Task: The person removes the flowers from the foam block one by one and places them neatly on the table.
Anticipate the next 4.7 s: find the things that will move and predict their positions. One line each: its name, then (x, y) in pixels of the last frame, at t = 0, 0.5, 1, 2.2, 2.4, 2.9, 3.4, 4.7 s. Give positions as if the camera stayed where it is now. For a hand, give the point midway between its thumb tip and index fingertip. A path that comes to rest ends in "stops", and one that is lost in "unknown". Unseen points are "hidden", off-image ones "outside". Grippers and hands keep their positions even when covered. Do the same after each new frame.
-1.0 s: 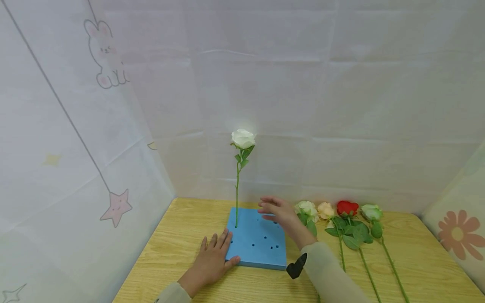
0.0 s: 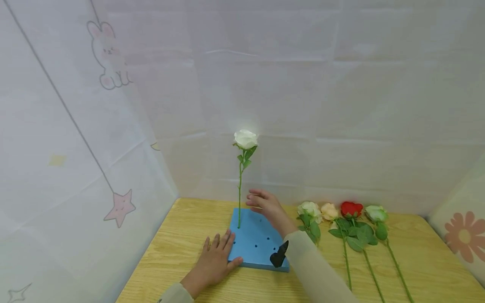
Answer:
white rose with green stem: (242, 167) (242, 167) (243, 167) (242, 162) (243, 161) (248, 162) (263, 164) (311, 179)
right hand: (243, 193) (236, 192) (232, 191) (229, 188) (230, 187) (236, 189) (249, 191) (297, 208)

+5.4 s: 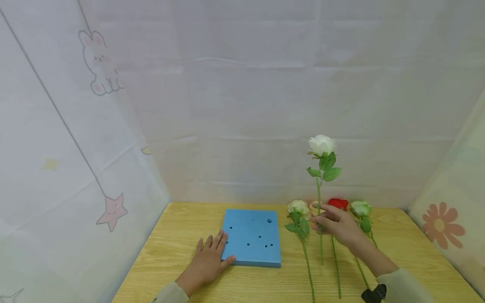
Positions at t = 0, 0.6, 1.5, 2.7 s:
white rose with green stem: (320, 183) (338, 186) (381, 196) hidden
right hand: (308, 212) (326, 215) (372, 227) unknown

